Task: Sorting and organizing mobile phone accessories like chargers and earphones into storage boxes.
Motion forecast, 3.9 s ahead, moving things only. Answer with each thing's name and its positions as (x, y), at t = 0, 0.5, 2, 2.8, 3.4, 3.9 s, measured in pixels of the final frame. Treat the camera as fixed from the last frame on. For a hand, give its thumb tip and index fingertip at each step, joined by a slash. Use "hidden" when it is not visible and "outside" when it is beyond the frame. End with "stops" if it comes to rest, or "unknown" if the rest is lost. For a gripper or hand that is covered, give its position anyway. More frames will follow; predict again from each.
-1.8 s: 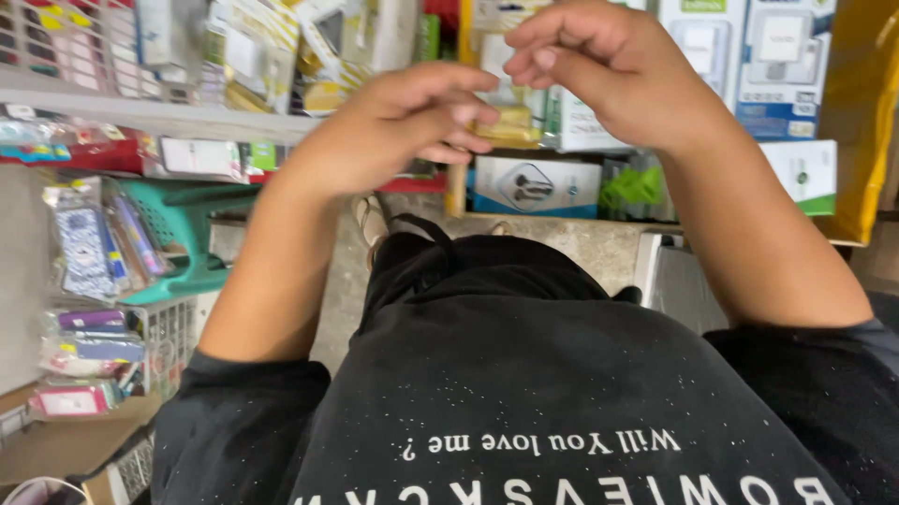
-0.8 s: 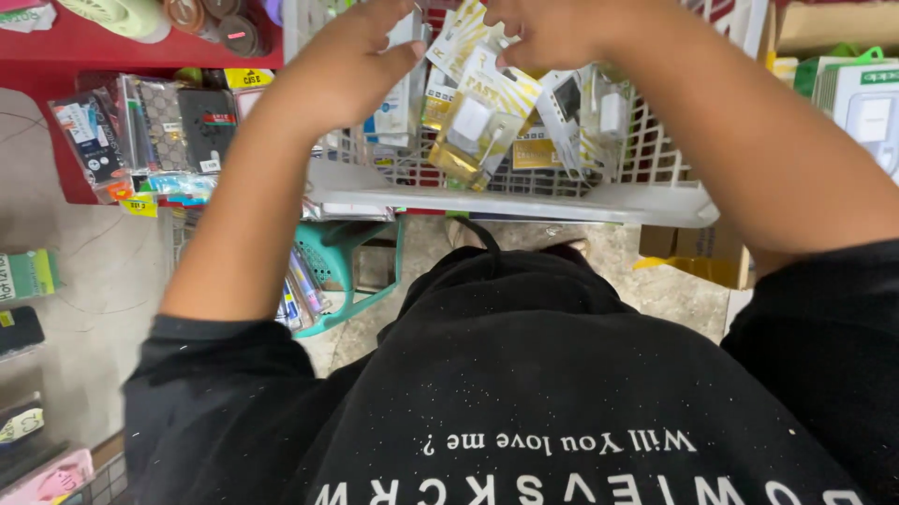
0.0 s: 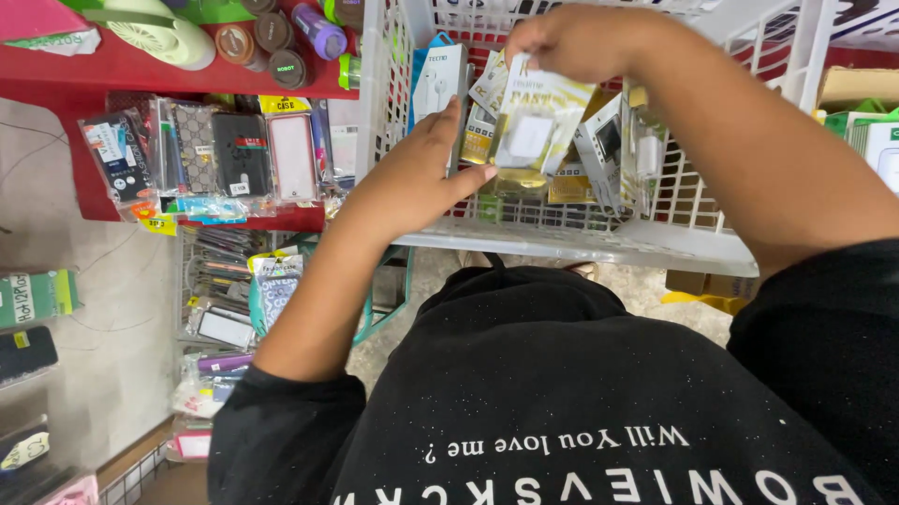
gold realme charger blister pack: (531, 129) (421, 88) (468, 102) (867, 190) (877, 171) (887, 170)
blue and white Tecno earphone box: (441, 81) hidden (690, 82) outside outside outside
blue and white Tecno earphone box: (417, 87) hidden (615, 98) outside outside outside
left hand: (492, 173)/(454, 101) (451, 144)/(420, 97) (454, 142)/(438, 88) outside outside outside
right hand: (530, 75)/(512, 76) outside (723, 12)/(679, 20) outside outside outside

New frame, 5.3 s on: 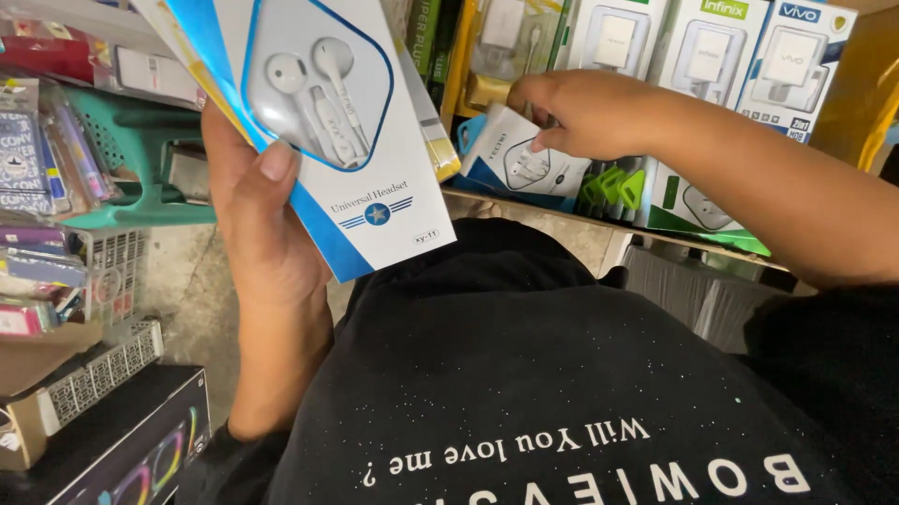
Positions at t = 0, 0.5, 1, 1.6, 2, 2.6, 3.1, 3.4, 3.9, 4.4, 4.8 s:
gold realme charger blister pack: (428, 133) (423, 128) (347, 42) (482, 75) (312, 33) (320, 50) (463, 88) (489, 73) (587, 29) (555, 33) (538, 50)
blue and white Tecno earphone box: (523, 157) (498, 156) (574, 177) hidden hidden hidden hidden hidden hidden hidden hidden
blue and white Tecno earphone box: (323, 98) (317, 93) (471, 58) (623, 83) (557, 148) (530, 172) (538, 178) stops
left hand: (275, 160)/(256, 68) (268, 155)/(248, 67) (427, 124)/(392, 45) (484, 113)/(476, 55) (297, 61)/(253, 1) (308, 86)/(268, 30) (418, 145)/(385, 11) (446, 148)/outside (460, 92)/outside (345, 55)/outside (275, 47)/outside
right hand: (529, 151)/(524, 117) (530, 141)/(516, 132) (574, 129)/(555, 63) (668, 99)/(647, 33) (590, 141)/(577, 109) (565, 170)/(549, 138) (587, 95)/(588, 69) (693, 63)/(709, 1) (624, 41)/outside (564, 64)/outside (534, 76)/(591, 22)

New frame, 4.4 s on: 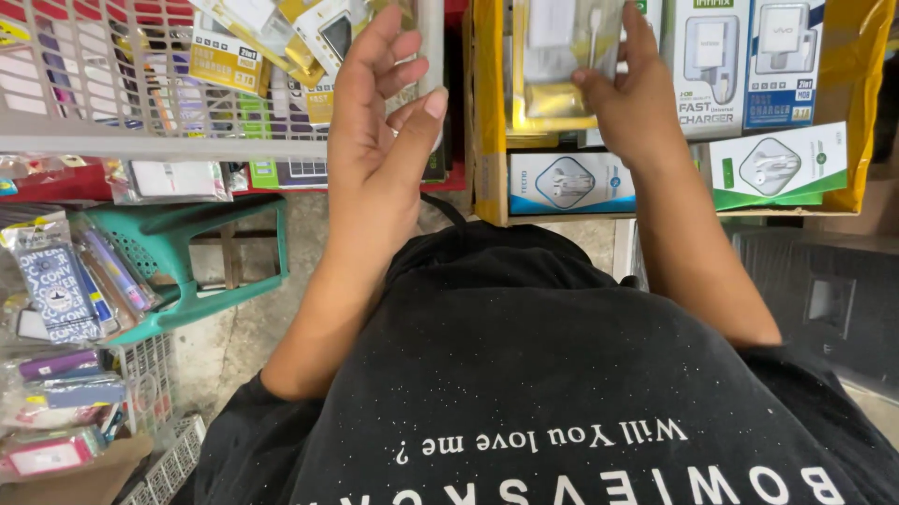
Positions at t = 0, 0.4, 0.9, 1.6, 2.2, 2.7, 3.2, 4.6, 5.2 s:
gold realme charger blister pack: (562, 53) (541, 71) (527, 73) (521, 44) stops
gold realme charger blister pack: (264, 21) (264, 21) (264, 21) (264, 21) (264, 21) (264, 21) (262, 29) (121, 2) outside
white and yellow realme charger box: (229, 56) (229, 56) (229, 56) (229, 56) (229, 56) (229, 56) (229, 56) (106, 64) (6, 131)
left hand: (439, 107)/(391, 32) (380, 114)/(336, 38) (339, 114)/(298, 41) (149, 104)/(97, 43) outside outside outside outside outside
right hand: (582, 76)/(628, 1) (548, 94)/(587, 38) (536, 103)/(543, 63) (559, 101)/(565, 61) (439, 29)/outside (196, 28)/outside (233, 47)/outside (79, 37)/outside outside

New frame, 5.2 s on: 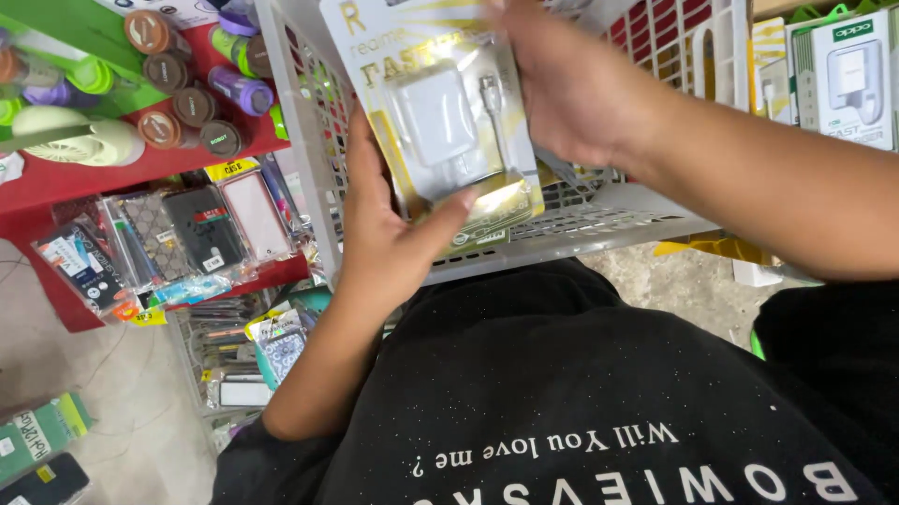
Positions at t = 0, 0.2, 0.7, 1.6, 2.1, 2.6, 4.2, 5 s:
gold realme charger blister pack: (438, 115) (410, 127) (393, 159) (385, 134) (515, 108) (705, 143) (794, 117) outside
white and yellow realme charger box: (445, 229) (451, 255) (452, 284) (454, 250) hidden hidden hidden hidden
gold realme charger blister pack: (602, 102) (602, 102) (602, 102) (625, 70) (705, 117) outside outside outside
white box with black fast charger: (567, 128) (567, 128) (559, 120) (558, 22) (585, 25) (805, 99) (765, 153) outside
left hand: (472, 197)/(376, 97) (428, 192)/(366, 110) (410, 231)/(348, 152) (427, 209)/(344, 138) (533, 205)/(484, 102) (716, 229)/(675, 126) (767, 214)/(722, 163) outside/(859, 92)
right hand: (479, 16)/outside (501, 10)/(478, 12) (571, 150)/(511, 175) (684, 44)/(687, 36) (789, 83)/(744, 60) outside outside/(888, 9) unknown

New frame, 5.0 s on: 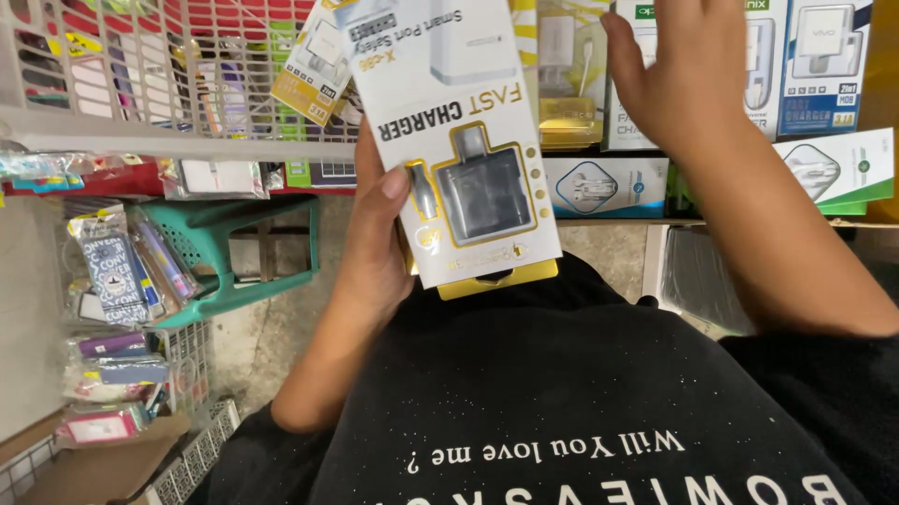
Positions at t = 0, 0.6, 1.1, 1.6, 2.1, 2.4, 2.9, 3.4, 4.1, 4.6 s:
gold realme charger blister pack: (525, 70) (469, 149) (461, 128) (474, 113) (465, 92) (387, 58) (409, 41) (374, 50) (425, 75) (487, 85)
white box with black fast charger: (449, 129) (538, 124) (613, 150) (633, 182) (549, 148) (504, 99) (558, 102) (695, 53) (633, 73) (639, 58)
left hand: (395, 173)/(392, 82) (490, 170)/(432, 77) (423, 141)/(405, 82) (461, 167)/(408, 72) (503, 202)/(462, 79) (477, 168)/(404, 57) (445, 113)/(394, 35) (350, 95)/(293, 36) (420, 121)/(351, 42) (475, 146)/(370, 36)

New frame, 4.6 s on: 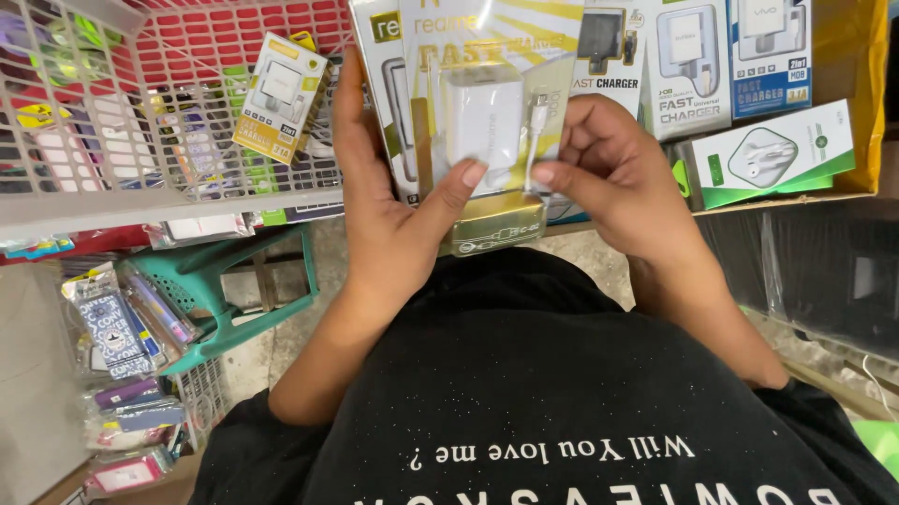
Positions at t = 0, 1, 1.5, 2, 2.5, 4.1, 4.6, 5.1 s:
gold realme charger blister pack: (492, 112) (529, 82) (529, 80) (509, 90) stops
white and yellow realme charger box: (386, 98) (333, 145) (356, 136) (438, 129) (546, 64) (712, 38) hidden hidden
left hand: (470, 161)/(357, 69) (333, 175)/(253, 131) (374, 216)/(268, 130) (452, 199)/(355, 108) (456, 185)/(379, 109) (331, 191)/(301, 145) outside outside
right hand: (540, 174)/(541, 120) (563, 96)/(573, 80) (568, 94)/(578, 77) (553, 144)/(538, 104) (590, 111)/(594, 55) (764, 54)/(774, 16) (310, 62)/(338, 35) (329, 41)/(337, 27)

